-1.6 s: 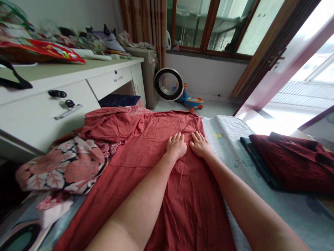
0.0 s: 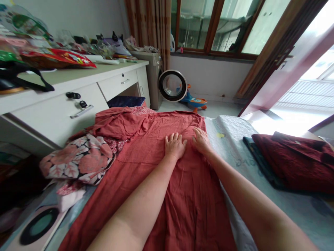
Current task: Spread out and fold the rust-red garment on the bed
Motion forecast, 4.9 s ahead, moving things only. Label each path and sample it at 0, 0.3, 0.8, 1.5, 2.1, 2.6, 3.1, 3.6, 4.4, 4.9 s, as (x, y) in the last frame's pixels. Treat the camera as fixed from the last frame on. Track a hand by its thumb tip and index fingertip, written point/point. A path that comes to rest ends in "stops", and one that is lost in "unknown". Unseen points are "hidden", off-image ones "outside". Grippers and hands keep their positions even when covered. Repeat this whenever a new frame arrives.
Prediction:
left hand: (186, 140)/(182, 136) (184, 140)/(182, 136) (184, 140)/(182, 136) (185, 156)/(185, 148) (186, 183)/(181, 163) (185, 181)/(181, 163) (178, 177)/(180, 165) (175, 177)/(177, 164) (187, 190)/(185, 171) (187, 193)/(184, 170)
right hand: (193, 137)/(192, 129) (191, 155)/(192, 145) (190, 164)/(192, 153) (189, 165)/(192, 154) (193, 164)/(198, 154) (189, 175)/(197, 163) (192, 174)/(197, 162) (202, 173)/(201, 163) (208, 173)/(205, 161) (196, 179)/(197, 165)

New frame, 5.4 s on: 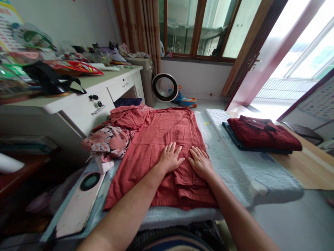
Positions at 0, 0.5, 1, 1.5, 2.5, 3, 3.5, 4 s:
left hand: (184, 159)/(181, 147) (183, 174)/(178, 157) (182, 172)/(178, 157) (178, 169)/(178, 159) (173, 162)/(175, 153) (133, 126)/(126, 121) (133, 123)/(127, 118) (165, 149)/(169, 143)
right hand: (189, 158)/(189, 150) (190, 157)/(189, 150) (192, 156)/(190, 151) (194, 157)/(190, 152) (175, 143)/(174, 138) (175, 143)/(174, 138) (175, 143)/(174, 138) (177, 142)/(175, 133)

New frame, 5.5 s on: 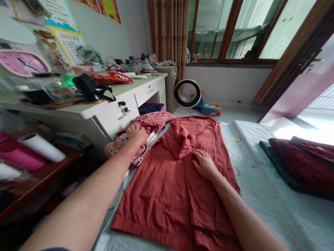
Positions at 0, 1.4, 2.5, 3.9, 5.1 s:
rust-red garment: (180, 173) (186, 176) (190, 178) (199, 177) (200, 179)
left hand: (145, 134)/(142, 131) (154, 180)/(153, 168) (157, 199)/(167, 179) (184, 239)/(197, 211) outside/(199, 238)

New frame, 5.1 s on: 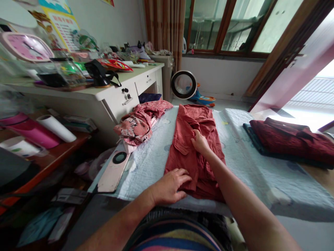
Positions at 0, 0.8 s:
left hand: (186, 197)/(193, 182) (189, 178)/(192, 174)
right hand: (193, 140)/(192, 131) (199, 142)/(195, 137)

